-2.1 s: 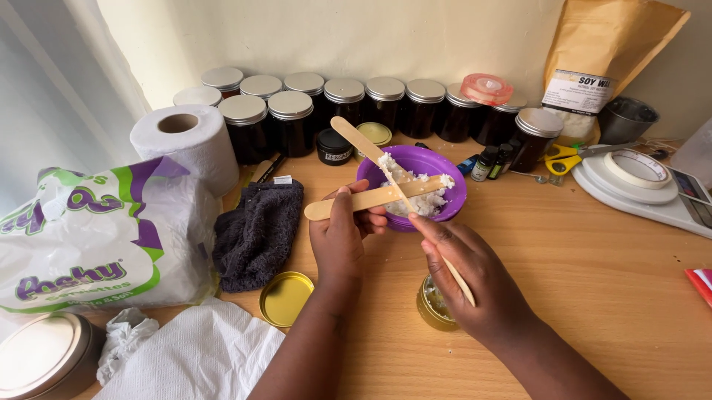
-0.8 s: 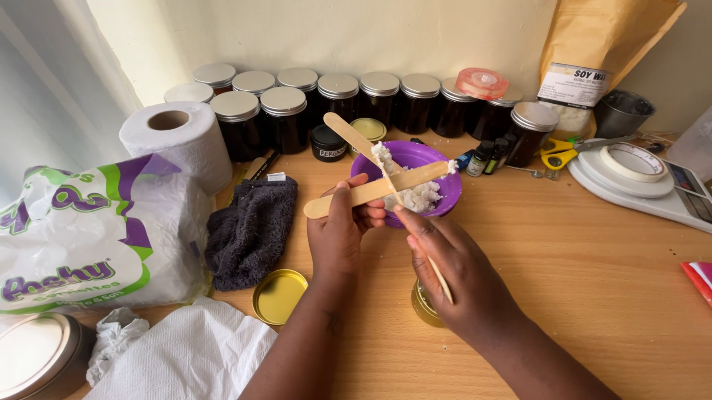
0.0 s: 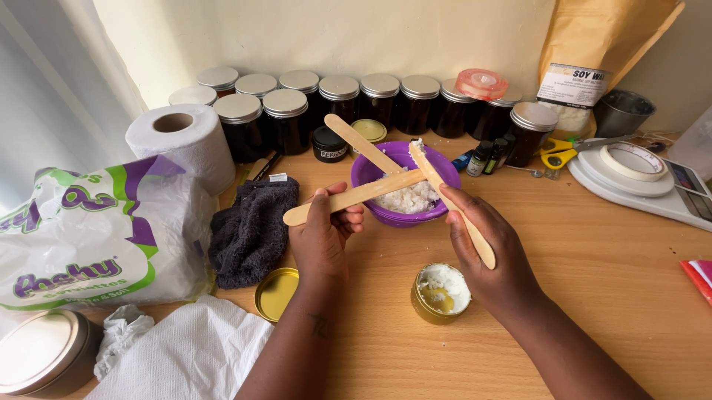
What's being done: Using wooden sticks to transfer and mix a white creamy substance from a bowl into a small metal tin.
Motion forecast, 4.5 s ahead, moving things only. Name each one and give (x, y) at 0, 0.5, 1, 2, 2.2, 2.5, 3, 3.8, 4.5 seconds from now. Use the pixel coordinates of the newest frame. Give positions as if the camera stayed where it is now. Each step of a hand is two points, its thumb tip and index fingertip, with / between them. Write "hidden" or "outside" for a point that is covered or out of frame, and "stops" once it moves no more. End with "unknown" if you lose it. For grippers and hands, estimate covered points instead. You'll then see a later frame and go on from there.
wooden stick with a chipped tip: (358, 196) (346, 182) (366, 196) (396, 202) (394, 199) (381, 196) (379, 195) (365, 188) (361, 191)
wooden stick with rounded ends: (452, 202) (477, 201) (495, 193) (488, 189) (487, 195) (493, 198) (500, 202) (533, 195) (442, 236)
left hand: (322, 192)/(343, 185) (309, 184)/(331, 175) (306, 179)/(352, 184) (376, 189)/(397, 186) (380, 190)/(399, 187) (360, 184)/(385, 180) (353, 183)/(380, 183) (333, 175)/(363, 174) (340, 198)/(354, 186)
right hand: (453, 217)/(437, 183) (482, 206)/(471, 182) (511, 185)/(491, 177) (494, 187)/(485, 173) (492, 188)/(483, 181) (503, 191)/(484, 187) (511, 192)/(486, 193) (552, 189)/(536, 177) (443, 243)/(434, 220)

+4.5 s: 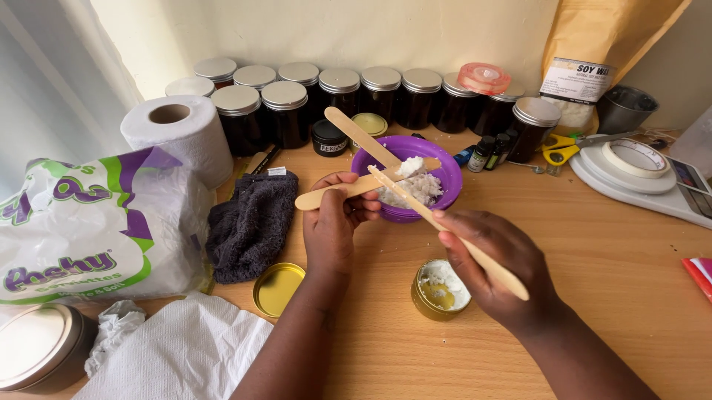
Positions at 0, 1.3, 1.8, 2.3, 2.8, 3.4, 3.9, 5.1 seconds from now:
wooden stick with a chipped tip: (362, 186) (353, 182) (373, 186) (369, 183) (363, 178) (365, 179) (380, 183) (363, 182)
wooden stick with rounded ends: (445, 231) (438, 219) (442, 215) (476, 196) (444, 216) (474, 196) (445, 214) (457, 207)
left hand: (340, 192)/(355, 180) (327, 187)/(334, 179) (349, 189)/(360, 185) (343, 189)/(350, 184) (337, 186)/(342, 177) (336, 186)/(342, 178) (359, 190)/(367, 184) (335, 172)/(348, 186)
right hand: (445, 239)/(437, 214) (439, 231)/(420, 215) (444, 228)/(428, 208) (477, 200)/(468, 178) (442, 229)/(430, 210) (474, 204)/(461, 182) (443, 231)/(432, 210) (460, 223)/(447, 204)

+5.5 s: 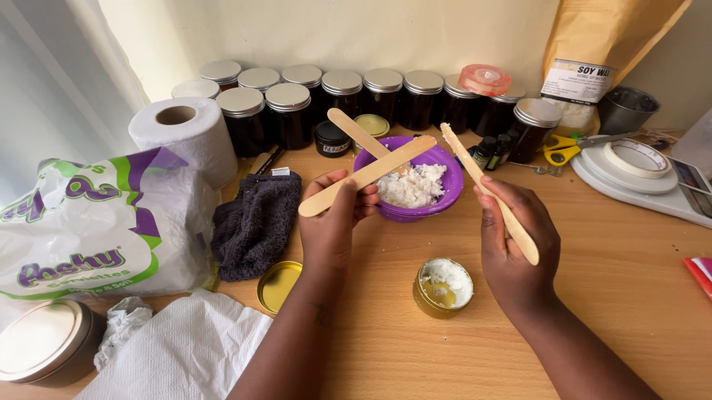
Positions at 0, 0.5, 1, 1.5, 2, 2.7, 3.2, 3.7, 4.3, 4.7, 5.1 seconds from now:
wooden stick with a chipped tip: (368, 174) (389, 179) (358, 171) (372, 188) (366, 188) (354, 186) (362, 190) (357, 185) stops
wooden stick with rounded ends: (488, 192) (471, 199) (465, 211) (465, 213) (469, 217) (483, 211) (438, 222) (467, 202) (488, 195) (504, 191) (478, 191)
left hand: (353, 182)/(346, 173) (371, 187)/(374, 174) (321, 175)/(326, 168) (340, 172)/(347, 188) (334, 169)/(342, 191) (319, 170)/(331, 187) (332, 177)/(345, 193) (316, 179)/(331, 190) stops
right hand: (490, 196)/(482, 177) (476, 210)/(467, 190) (447, 220)/(449, 208) (453, 214)/(454, 218) (456, 217)/(455, 224) (480, 211)/(470, 216) (444, 250)/(421, 244) (461, 218)/(444, 220) (486, 191)/(494, 194) (523, 184)/(536, 179) (494, 180)/(494, 200)

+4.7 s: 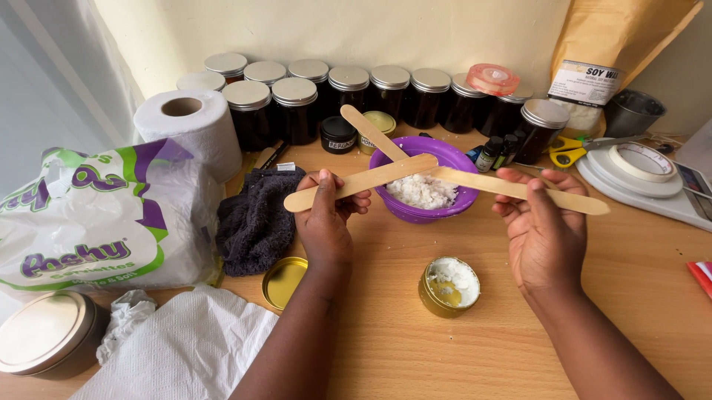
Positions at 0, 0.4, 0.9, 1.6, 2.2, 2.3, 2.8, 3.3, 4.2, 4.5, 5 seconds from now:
wooden stick with a chipped tip: (363, 182) (363, 180) (446, 193) (619, 188) (534, 221) (534, 221) (532, 219) (517, 207) (508, 201) (507, 202) (516, 203)
wooden stick with rounded ends: (515, 190) (487, 190) (474, 188) stops
small gold metal tin: (449, 287) (449, 287) (449, 287) (452, 282) (451, 277) (451, 276) (448, 278) (445, 272) stops
left hand: (324, 173)/(338, 185) (326, 171)/(340, 183) (468, 270)/(448, 189) (472, 320)/(432, 238) (459, 315)/(439, 227) (463, 312)/(440, 238) (455, 318)/(443, 234) (462, 314)/(442, 247) (461, 308)/(440, 245) stops
right hand: (535, 183)/(548, 178) (503, 178)/(502, 198) (434, 247)/(450, 189) (673, 175)/(648, 170) (549, 195)/(557, 200) (557, 198)/(550, 198) (562, 204)/(533, 203) (567, 167)/(549, 171) (564, 156)/(517, 192) (562, 146)/(522, 195) (550, 134)/(546, 192)

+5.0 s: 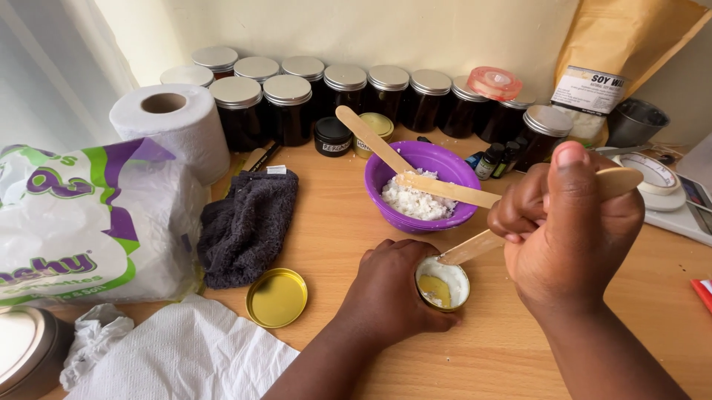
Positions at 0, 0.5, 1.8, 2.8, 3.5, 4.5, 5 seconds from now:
wooden stick with a chipped tip: (528, 221) (521, 227) (521, 234) (500, 242) (500, 233) (507, 241) (494, 257)
right hand: (570, 146)/(562, 210) (559, 159)/(550, 222) (559, 170)/(543, 233) (520, 182)/(507, 244) (524, 169)/(518, 223) (522, 186)/(517, 251) (496, 214)/(494, 266)

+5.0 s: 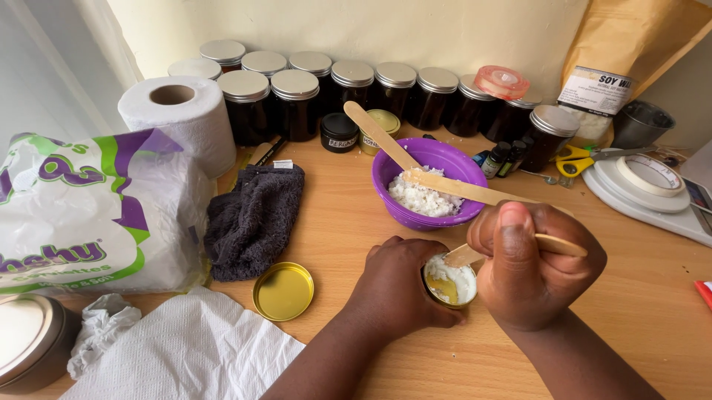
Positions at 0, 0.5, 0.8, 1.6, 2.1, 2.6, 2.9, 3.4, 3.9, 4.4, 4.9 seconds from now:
wooden stick with a chipped tip: (507, 250) (504, 240) (509, 233) (526, 223) (537, 222) (526, 237) (522, 238) (505, 238) (510, 225) (529, 221) (529, 227)
left hand: (462, 323)/(453, 265) (462, 323)/(451, 261) (462, 323)/(449, 264) (476, 335)/(435, 256) (464, 325)/(450, 260) (460, 323)/(450, 262) (459, 324)/(451, 267) (458, 324)/(451, 266) (453, 316)/(455, 248) (467, 332)/(446, 247) (462, 325)/(452, 255)
right hand: (511, 208)/(507, 259) (519, 185)/(507, 242) (533, 174)/(526, 232) (558, 152)/(558, 214) (567, 157)/(566, 217) (540, 181)/(524, 245) (531, 184)/(532, 249) (513, 184)/(507, 242) (513, 167)/(528, 218) (547, 153)/(554, 205) (545, 169)/(546, 230)

